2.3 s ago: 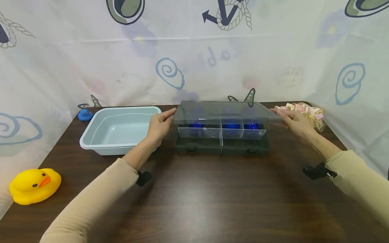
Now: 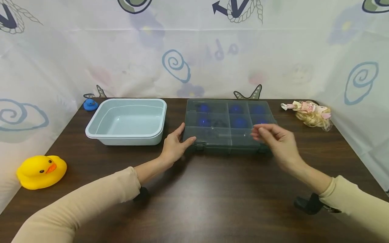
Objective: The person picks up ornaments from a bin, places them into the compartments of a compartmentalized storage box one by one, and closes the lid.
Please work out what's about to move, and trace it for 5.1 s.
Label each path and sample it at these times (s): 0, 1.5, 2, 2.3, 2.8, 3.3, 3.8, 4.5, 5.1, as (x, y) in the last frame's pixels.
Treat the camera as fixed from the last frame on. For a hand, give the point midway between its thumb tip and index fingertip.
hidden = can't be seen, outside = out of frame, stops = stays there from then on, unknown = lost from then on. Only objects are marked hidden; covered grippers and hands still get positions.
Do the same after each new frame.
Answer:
left hand: (184, 130) (184, 130) (184, 130) (184, 130) (185, 130) (222, 126) (253, 137) stops
right hand: (250, 131) (200, 155) (196, 151) (196, 150) (195, 151) (219, 160) (257, 157) (261, 154) (261, 153)

